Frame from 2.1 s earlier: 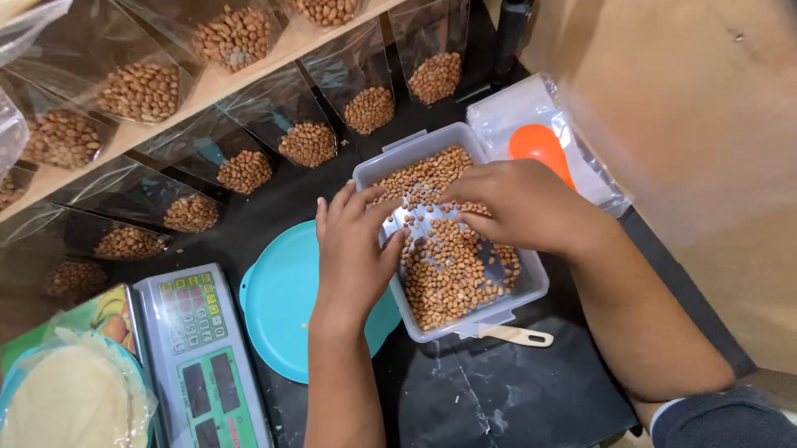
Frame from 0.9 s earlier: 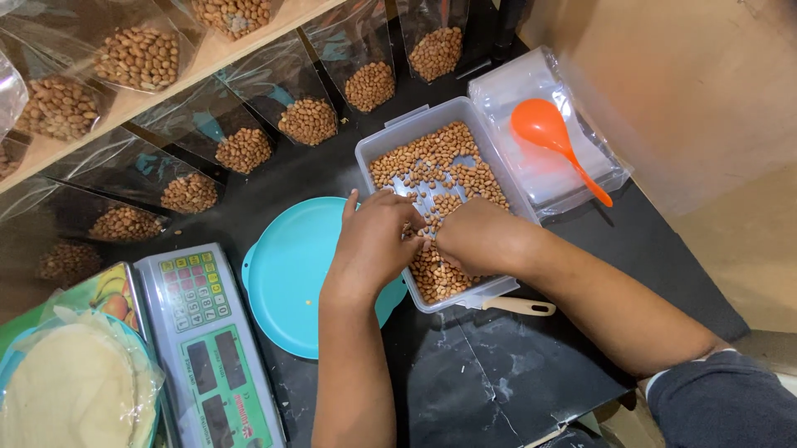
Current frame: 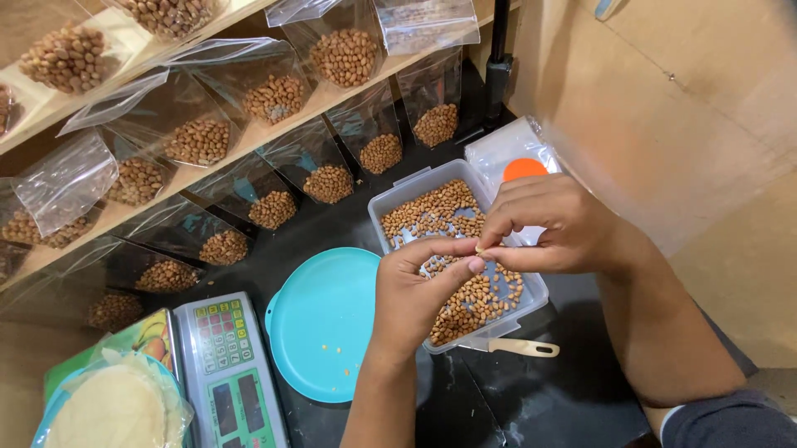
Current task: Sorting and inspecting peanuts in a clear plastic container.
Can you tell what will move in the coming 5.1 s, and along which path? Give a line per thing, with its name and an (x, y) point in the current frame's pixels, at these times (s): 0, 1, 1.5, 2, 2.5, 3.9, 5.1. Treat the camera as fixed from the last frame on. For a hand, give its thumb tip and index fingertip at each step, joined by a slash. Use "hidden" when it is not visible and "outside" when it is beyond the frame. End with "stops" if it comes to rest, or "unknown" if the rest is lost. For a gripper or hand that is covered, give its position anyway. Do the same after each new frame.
left hand: (478, 265)/(475, 246) (473, 258)/(468, 250) (477, 260)/(468, 250) (473, 256)/(464, 250) (471, 254)/(466, 252) (474, 257)/(468, 251) (461, 254)/(462, 247)

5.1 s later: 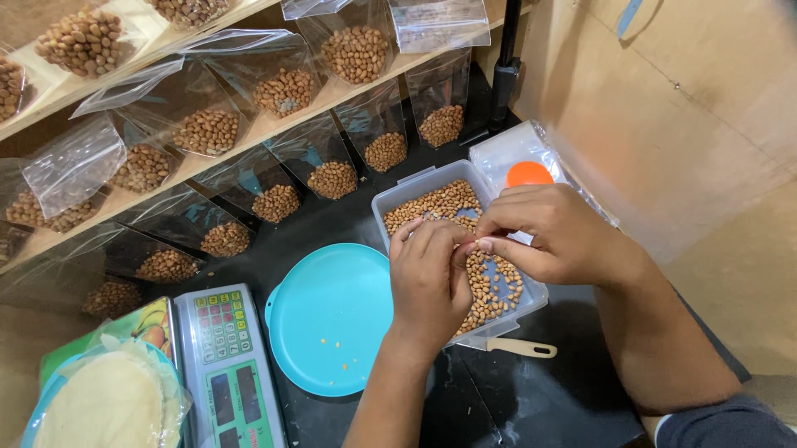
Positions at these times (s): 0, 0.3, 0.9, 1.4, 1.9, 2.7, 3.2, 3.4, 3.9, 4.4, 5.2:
small tan peanut: (476, 243) (475, 241) (486, 249) (492, 312) (385, 338) hidden hidden hidden hidden hidden hidden
left hand: (466, 246)/(468, 240) (465, 245)/(467, 239) (476, 250)/(480, 247) (484, 320)/(483, 319) (382, 342)/(375, 341) (341, 323)/(341, 322) (344, 327)/(345, 328) (342, 327)/(345, 328) (350, 324)/(350, 324) (355, 323)/(352, 321) (358, 326)/(354, 319)
right hand: (486, 249)/(485, 238) (486, 247)/(485, 240) (498, 253)/(497, 247) (502, 308)/(505, 304) (389, 347)/(398, 338) (383, 321)/(385, 312) (376, 324)/(383, 316) (375, 324)/(382, 316) (375, 326)/(380, 318) (376, 328)/(380, 320) (382, 327)/(370, 317)

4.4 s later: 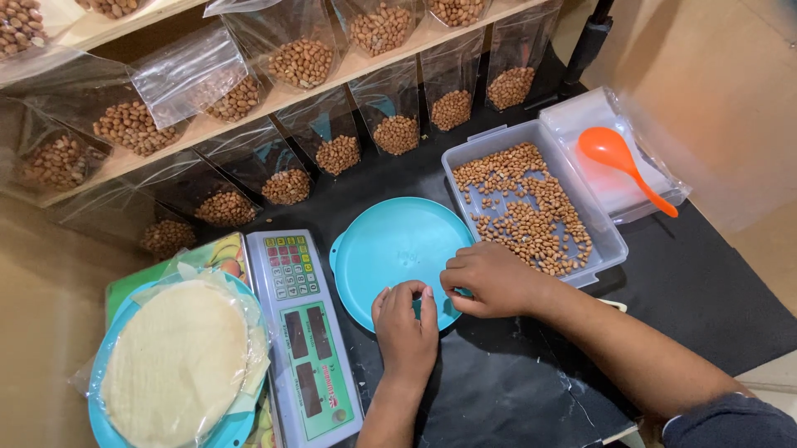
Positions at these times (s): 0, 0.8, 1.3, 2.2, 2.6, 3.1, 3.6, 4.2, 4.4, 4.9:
left hand: (429, 291)/(425, 290) (431, 295)/(427, 288) (442, 299)/(431, 283) (551, 178)/(542, 161) (504, 189)/(499, 165) (495, 210)/(488, 179) stops
right hand: (452, 298)/(456, 291) (455, 299)/(442, 288) (461, 291)/(453, 285) (699, 135)/(709, 108) (548, 160)/(537, 142) (521, 195)/(502, 173) (520, 199)/(504, 179) (520, 202)/(508, 191) (520, 202)/(515, 199) (520, 204)/(518, 201)

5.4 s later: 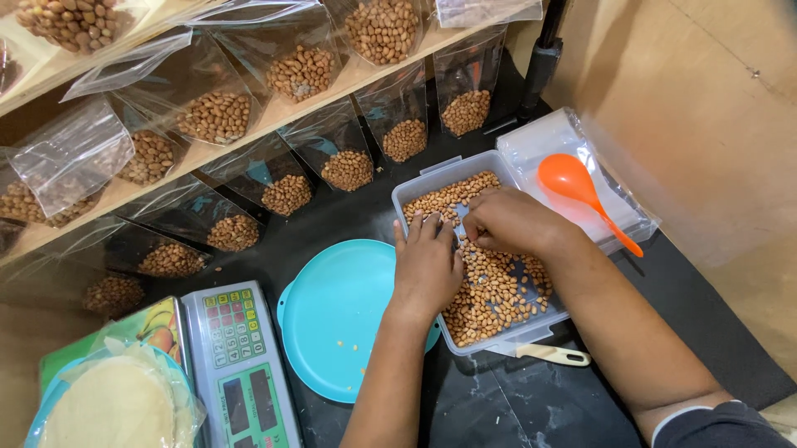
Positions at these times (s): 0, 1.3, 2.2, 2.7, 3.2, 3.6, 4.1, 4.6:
left hand: (456, 255)/(448, 223) (505, 261)/(495, 255) (504, 260)/(496, 252) (498, 260)/(486, 246) (495, 256)/(483, 245) (496, 255)/(485, 246) (497, 250)/(478, 268) (499, 249)/(472, 276)
right hand: (481, 243)/(479, 239) (517, 261)/(517, 247) (522, 255)/(529, 242) (514, 258)/(516, 246) (514, 252)/(510, 235) (511, 251)/(509, 237) (518, 253)/(504, 242) (518, 252)/(507, 241)

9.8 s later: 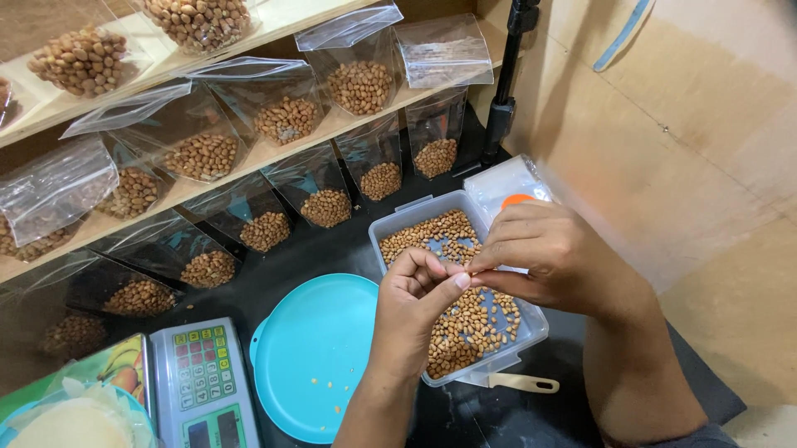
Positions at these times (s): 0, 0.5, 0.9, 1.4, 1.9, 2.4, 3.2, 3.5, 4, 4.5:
left hand: (461, 278)/(438, 274) (460, 279)/(436, 276) (463, 283)/(436, 279) (462, 287)/(433, 286) (458, 287)/(431, 281) (460, 284)/(431, 279) (453, 280)/(427, 278) (455, 280)/(429, 277) (455, 280)/(422, 281) (462, 291)/(417, 294)
right hand: (479, 282)/(476, 266) (479, 279)/(480, 272) (483, 281)/(480, 275) (485, 287)/(479, 280) (470, 288)/(467, 274) (472, 283)/(473, 276) (467, 282)/(468, 268) (469, 280)/(470, 267) (469, 281)/(472, 268) (480, 286)/(474, 283)

